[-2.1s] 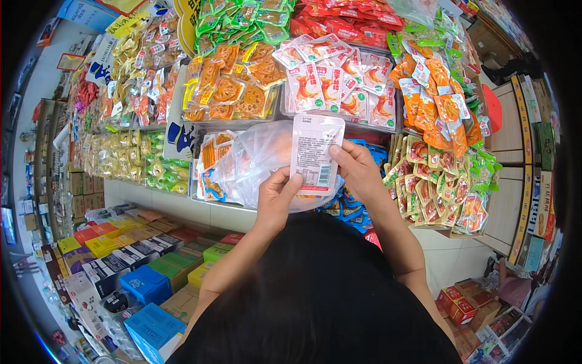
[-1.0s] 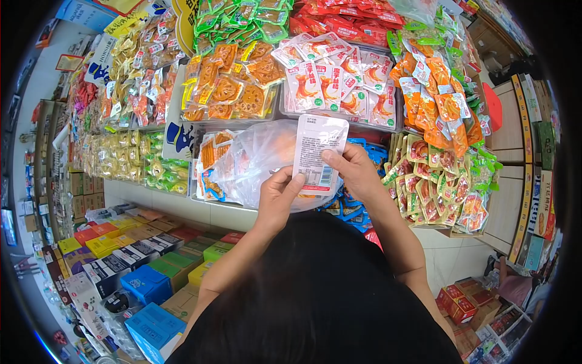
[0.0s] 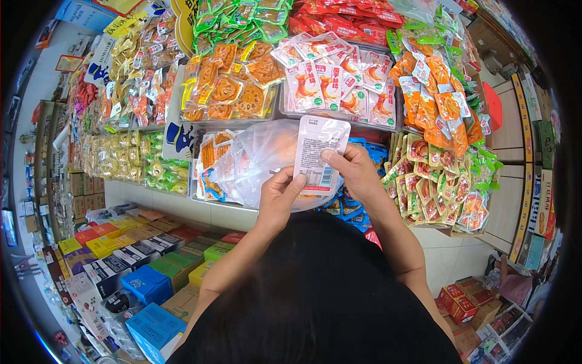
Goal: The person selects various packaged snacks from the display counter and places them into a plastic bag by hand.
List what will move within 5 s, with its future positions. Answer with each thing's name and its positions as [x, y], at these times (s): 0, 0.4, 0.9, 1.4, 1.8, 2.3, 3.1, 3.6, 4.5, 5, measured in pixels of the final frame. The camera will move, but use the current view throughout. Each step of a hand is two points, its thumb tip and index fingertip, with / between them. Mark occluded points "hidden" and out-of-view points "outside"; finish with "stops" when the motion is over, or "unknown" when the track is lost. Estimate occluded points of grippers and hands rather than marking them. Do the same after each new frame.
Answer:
translucent plastic bag: [255, 164] [255, 164] [255, 164] [255, 164] [255, 164] [255, 164] [255, 164] [255, 164] [255, 164] [284, 169]
pink and white snack packet: [321, 156] [317, 153] [343, 131] [355, 91] hidden hidden hidden hidden hidden hidden
orange snack packet with white label: hidden hidden [319, 170] [319, 170] [319, 170] [308, 177] [331, 167] [367, 202] [452, 108] hidden
left hand: [302, 178]/[309, 168] [301, 176]/[307, 168] [312, 188]/[315, 190] [292, 208]/[298, 204] [284, 211]/[290, 206] [251, 205]/[260, 201] [263, 210]/[268, 198] [359, 205]/[354, 199] [353, 190]/[356, 184] [294, 183]/[283, 169]

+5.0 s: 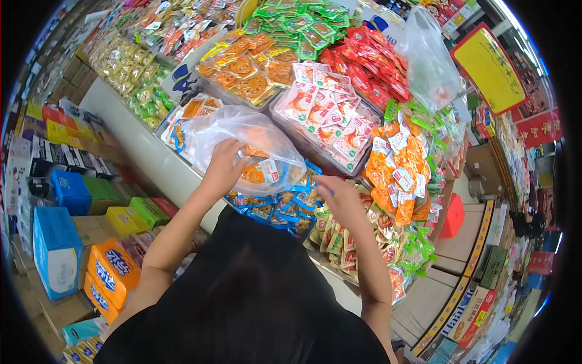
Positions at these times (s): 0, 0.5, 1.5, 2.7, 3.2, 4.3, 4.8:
translucent plastic bag: [246, 146] [236, 144] [246, 141] [244, 143] [247, 144] [266, 155] [266, 155]
orange snack packet with white label: [256, 151] [250, 143] [434, 159] hidden hidden hidden hidden
orange snack packet with white label: hidden hidden hidden [262, 136] [263, 141] [394, 199] [406, 200]
left hand: [246, 160]/[245, 145] [235, 150]/[234, 127] [270, 174]/[273, 159] [257, 144]/[256, 127] [260, 158]/[262, 135] [291, 220]/[294, 217] [290, 224]/[293, 218]
right hand: [322, 188]/[320, 177] [260, 154]/[262, 130] [435, 163]/[434, 157] [310, 199]/[307, 190] [295, 203]/[291, 193] [401, 211]/[397, 205] [418, 209]/[426, 204]

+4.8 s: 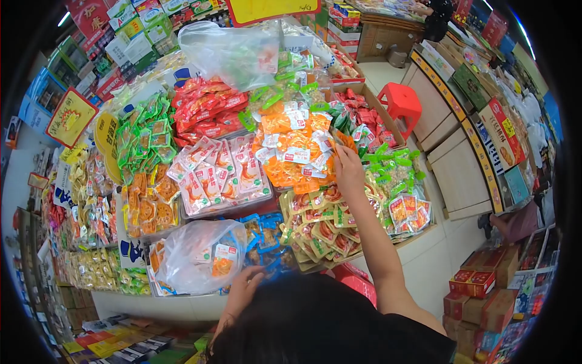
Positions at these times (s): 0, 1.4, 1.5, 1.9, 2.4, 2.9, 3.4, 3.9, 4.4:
orange snack packet with white label: [224, 260] [222, 257] [224, 256] [308, 145] [327, 168] [343, 189] [356, 207] stops
left hand: [262, 275]/[262, 269] [223, 265]/[212, 255] [223, 264]/[216, 257] [229, 264]/[224, 257] [223, 270]/[218, 263] [204, 269]/[200, 262] [194, 259]/[184, 248] [207, 261]/[201, 255] [208, 261]/[203, 254]
right hand: [337, 158]/[338, 146] [224, 259]/[223, 252] [224, 254]/[225, 247] [320, 154]/[322, 152] [329, 163]/[334, 160] [290, 185]/[286, 176] [217, 258]/[211, 254] [378, 205]/[384, 196] [384, 229]/[383, 219]

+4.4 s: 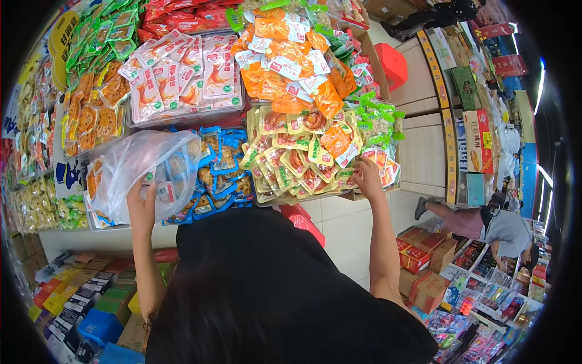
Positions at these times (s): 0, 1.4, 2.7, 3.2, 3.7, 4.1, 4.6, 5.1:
translucent plastic bag: [147, 171] [146, 173] [146, 174] [140, 176] [130, 184] [118, 188] [123, 176] [139, 169]
orange snack packet with white label: [339, 146] [322, 130] [343, 134] [292, 61] hidden hidden hidden hidden
pink and white snack packet: hidden hidden hidden hidden hidden hidden [120, 184] [119, 112]
left hand: [153, 184]/[147, 174] [161, 192]/[152, 179] [161, 193]/[153, 179] [156, 194]/[146, 180] [132, 181]/[116, 167] [118, 182]/[103, 168] [125, 173]/[120, 160] [129, 155]/[128, 146]
right hand: [356, 176]/[356, 165] [314, 132]/[323, 121] [337, 146]/[346, 118] [300, 66]/[302, 39] [180, 162]/[172, 155] [141, 178]/[122, 170] [136, 152]/[127, 149] [174, 89]/[170, 84]

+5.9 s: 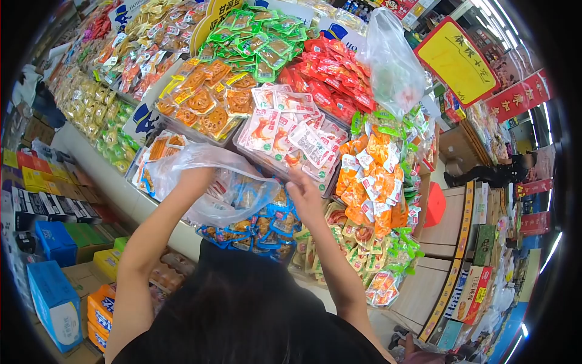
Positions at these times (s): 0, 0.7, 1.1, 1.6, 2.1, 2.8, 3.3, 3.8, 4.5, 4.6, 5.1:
translucent plastic bag: [214, 180] [200, 180] [200, 180] [200, 180] [200, 180] [204, 183] [201, 183] [201, 184] [205, 190] [203, 188] [209, 186]
pink and white snack packet: [218, 185] [266, 189] [294, 175] [309, 131] stops
pink and white snack packet: hidden hidden hidden hidden hidden hidden [198, 189] [194, 196] [249, 177] [258, 179] [271, 210]
pink and white snack packet: hidden hidden hidden hidden hidden hidden hidden hidden [238, 162] [247, 162] [248, 211]
pink and white snack packet: hidden hidden hidden hidden hidden hidden hidden hidden [237, 177] [244, 178] [255, 229]
left hand: [216, 162]/[221, 156] [260, 169]/[266, 172] [274, 163]/[279, 157] [257, 186]/[265, 181] [214, 195]/[216, 189] [183, 196]/[185, 188] [179, 192]/[181, 182] [177, 194]/[177, 183] [182, 191]/[177, 175] [187, 195]/[173, 174] [256, 220]/[261, 210]
right hand: [291, 185]/[295, 169] [275, 196]/[272, 176] [301, 171]/[297, 164] [317, 135]/[316, 125] [269, 176]/[267, 170] [211, 193]/[218, 188] [209, 201]/[213, 187] [204, 202]/[205, 191] [271, 167]/[271, 157] [279, 171]/[278, 159] [287, 201]/[279, 192]

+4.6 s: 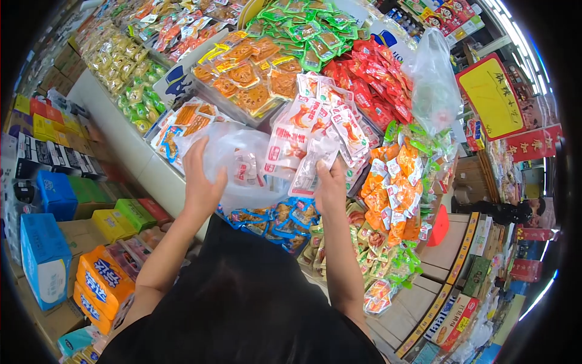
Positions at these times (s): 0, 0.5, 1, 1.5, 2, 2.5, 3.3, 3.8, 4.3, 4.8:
pink and white snack packet: [314, 166] [319, 200] [341, 161] [343, 153] stops
pink and white snack packet: [288, 146] [279, 196] [278, 194] [281, 197] [311, 179] [382, 133] [365, 134] hidden hidden hidden
pink and white snack packet: [282, 161] [290, 216] [289, 209] [290, 212] [296, 215] [289, 210] [289, 205] [307, 203] [350, 142] [337, 129]
pink and white snack packet: hidden [286, 226] [291, 229] [296, 231] [301, 234] [298, 231] [297, 228] [292, 221] [288, 211] [292, 207]
left hand: [220, 167]/[209, 143] [287, 207]/[291, 197] [271, 199]/[274, 191] [276, 202]/[278, 196] [284, 210]/[285, 205] [280, 207]/[281, 204] [280, 205]/[281, 203] [286, 200]/[287, 200] [277, 196]/[280, 199] [282, 193]/[285, 197]
right hand: [320, 161]/[319, 150] [320, 193]/[313, 183] [347, 151]/[351, 150] [337, 150]/[344, 140] [333, 163]/[328, 156] [396, 126]/[396, 122] [375, 125]/[381, 116] [307, 198]/[307, 194] [369, 145]/[368, 142] [324, 181]/[325, 174]

